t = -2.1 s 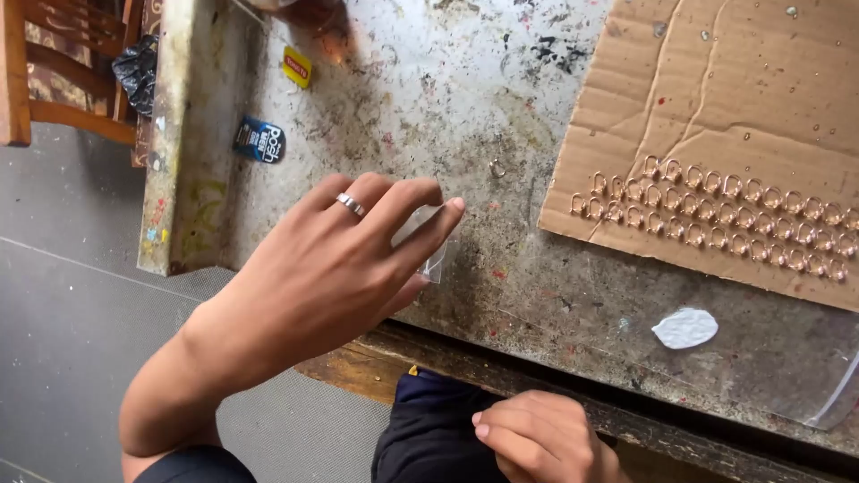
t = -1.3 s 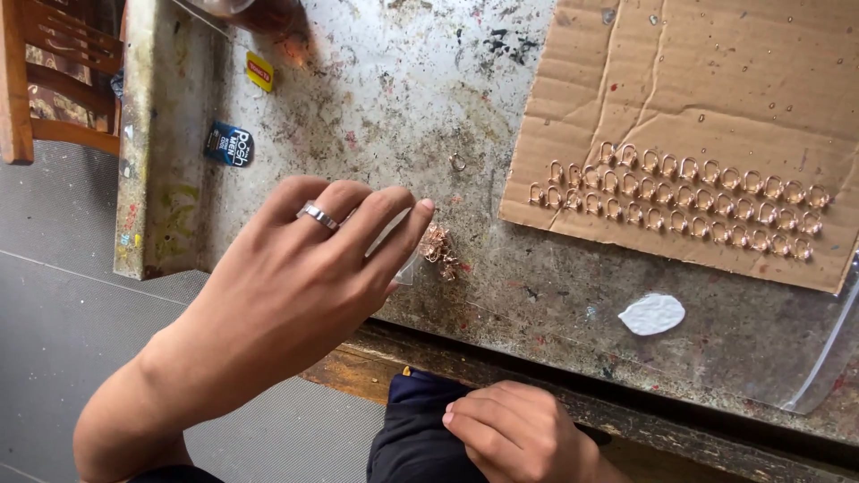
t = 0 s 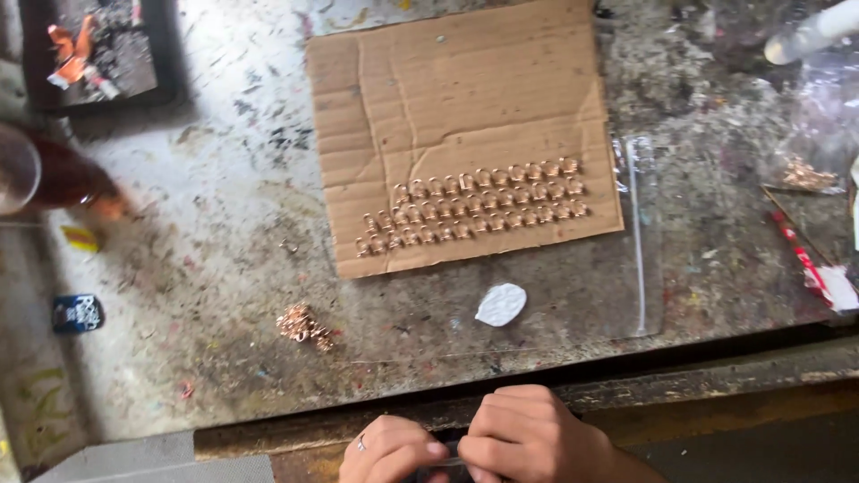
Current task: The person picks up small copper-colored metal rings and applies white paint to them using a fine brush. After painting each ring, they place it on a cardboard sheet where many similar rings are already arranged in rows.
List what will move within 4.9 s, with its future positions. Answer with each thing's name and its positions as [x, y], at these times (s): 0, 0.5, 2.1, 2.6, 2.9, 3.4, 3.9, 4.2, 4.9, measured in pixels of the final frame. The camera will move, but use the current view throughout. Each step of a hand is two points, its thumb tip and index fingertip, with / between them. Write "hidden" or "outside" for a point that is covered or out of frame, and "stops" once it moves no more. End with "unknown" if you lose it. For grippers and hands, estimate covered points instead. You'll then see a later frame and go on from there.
small clear plastic bag: [450, 463] hidden outside [710, 84] [710, 84] [710, 84] hidden hidden hidden
left hand: [449, 471]/[442, 446] [453, 436]/[456, 453] [421, 437]/[416, 429] [343, 417]/[347, 413] [315, 411]/[325, 409] [298, 369]/[281, 362] [300, 354]/[294, 352] [256, 336]/[263, 335] [289, 352]/[272, 344]
right hand: [466, 458]/[470, 454] [470, 460]/[492, 459] outside [766, 121]/[817, 18] [851, 200]/[847, 195] unknown

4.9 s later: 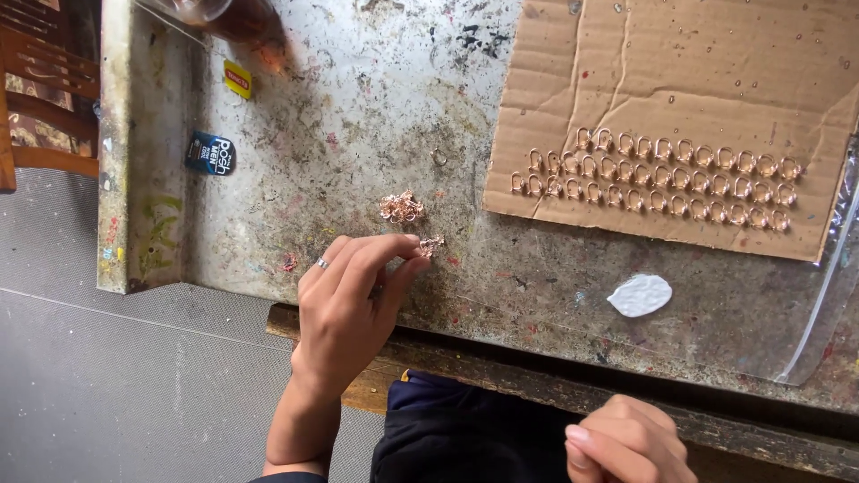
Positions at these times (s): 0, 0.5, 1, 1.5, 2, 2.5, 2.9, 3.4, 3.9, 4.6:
small copper ring: hidden [458, 308] [476, 340] [473, 352] [474, 356] [449, 343] [452, 355] [433, 321] [441, 290] [441, 290]
small copper ring: [431, 246] [431, 246] [431, 246] [431, 246] [431, 246] [431, 246] [431, 246] [431, 246] [431, 246] [443, 340]
left hand: [423, 260]/[411, 247] [442, 314]/[449, 303] [473, 350]/[469, 333] [457, 351]/[460, 358] [468, 361]/[466, 356] [447, 350]/[443, 345] [446, 356]/[444, 351] [424, 322]/[422, 320] [409, 268]/[405, 244] [430, 343]/[435, 337]
right hand: [573, 433]/[573, 426] [501, 377]/[515, 360] [488, 348]/[491, 332] [485, 353]/[486, 343] [479, 366]/[484, 358] [483, 359]/[491, 350] [464, 361]/[464, 350] [445, 325]/[450, 314] [461, 281]/[459, 268] [447, 341]/[446, 330]

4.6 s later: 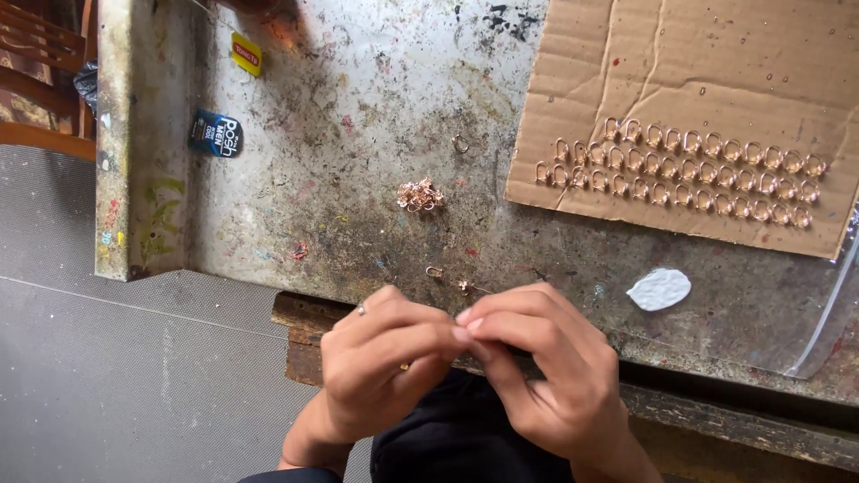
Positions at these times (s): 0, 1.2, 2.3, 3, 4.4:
bunch of copper rings: [420, 196] [420, 196] [420, 196] [405, 176] [401, 178]
small copper ring: [464, 335] [478, 356] [461, 272] stops
left hand: [454, 340]/[460, 333] [478, 366]/[466, 356] [446, 292]/[446, 271] [394, 184]/[393, 168] [497, 357]/[491, 351]
right hand: [475, 338]/[473, 327] [487, 364]/[489, 356] [473, 280]/[470, 265] [498, 308]/[499, 298] [508, 354]/[517, 343]

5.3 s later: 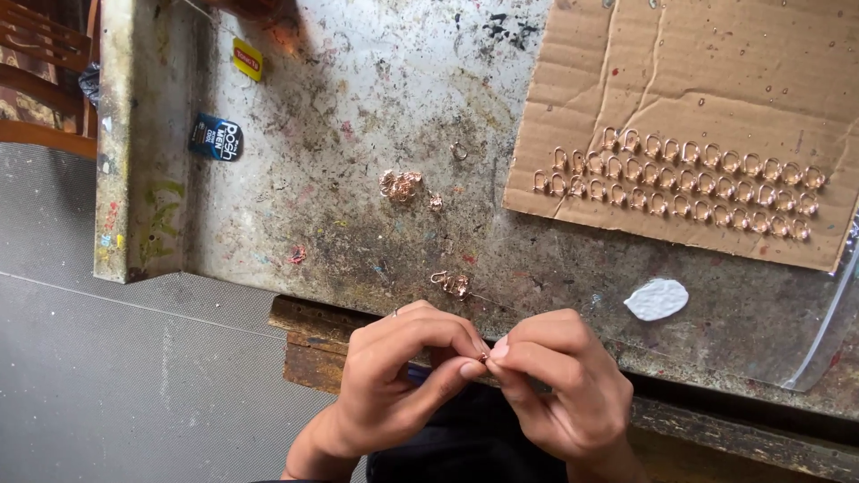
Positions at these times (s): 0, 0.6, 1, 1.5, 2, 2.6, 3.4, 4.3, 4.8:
small copper ring: [486, 357] [444, 281] [454, 285] [454, 285] [454, 285] [454, 285] [454, 285] [454, 285] hidden
small copper ring: [435, 201] [435, 201] [435, 201] [461, 268] [490, 343] [492, 356] [461, 333] [485, 370] [496, 388]
left hand: [481, 364]/[478, 354] [430, 289]/[426, 286] [434, 232]/[430, 220] [455, 276]/[462, 276] [486, 360]/[481, 343] [478, 357]/[481, 361] [461, 340]/[451, 332] [428, 341]/[422, 338] [501, 392]/[490, 383]
right hand: [497, 365]/[500, 354] [463, 290]/[461, 275] [481, 302]/[478, 290] [515, 331]/[525, 311] [503, 352]/[503, 335] [507, 357]/[509, 353] [499, 352]/[508, 346] [459, 301]/[485, 301] [546, 333]/[557, 332]

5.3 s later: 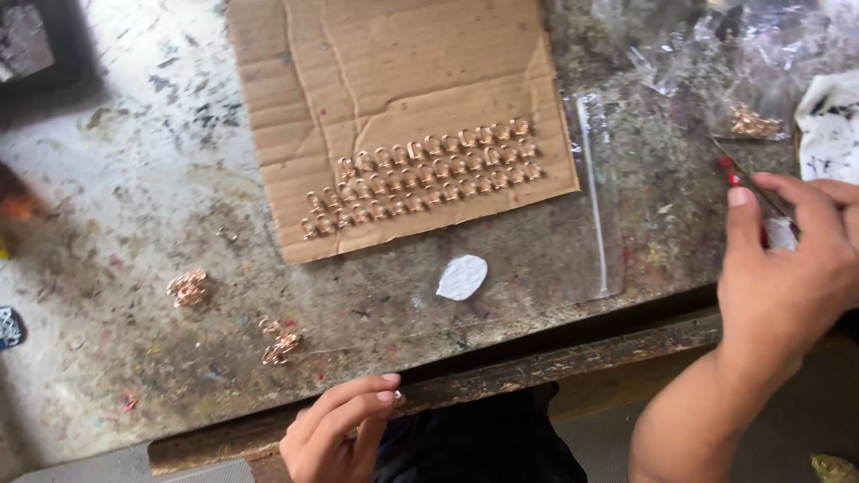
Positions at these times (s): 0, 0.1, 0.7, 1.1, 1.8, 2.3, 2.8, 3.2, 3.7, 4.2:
red fine-tipped brush: [733, 174] [735, 183] [570, 342] [552, 343] [539, 342] [531, 339] [533, 340] [525, 380] [445, 398] [438, 399]
small copper ring: [399, 396] [391, 390] [389, 382] [392, 386] [391, 380] [390, 378] [388, 376] [381, 368] stops
left hand: [389, 398]/[389, 398] [383, 396]/[384, 394] [382, 383]/[373, 382] [385, 384]/[379, 385] [383, 380]/[375, 383] [382, 376]/[374, 378] [380, 373]/[372, 377] [369, 370]/[363, 371] stops
right hand: [746, 195]/[762, 178] [743, 186]/[758, 179] [549, 328]/[560, 323] [518, 325]/[531, 322] [504, 322]/[518, 326] [504, 325]/[516, 325] [505, 327]/[524, 327] [496, 366]/[520, 356] [402, 378]/[415, 378] [397, 379]/[410, 380]

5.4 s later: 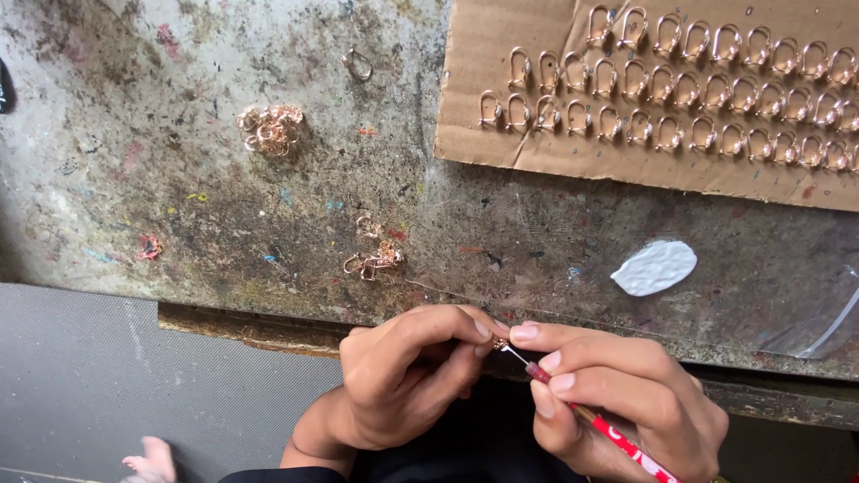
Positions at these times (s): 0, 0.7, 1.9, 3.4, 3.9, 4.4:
red fine-tipped brush: [600, 424] [595, 423] [590, 419] [581, 412] [579, 412] [573, 412]

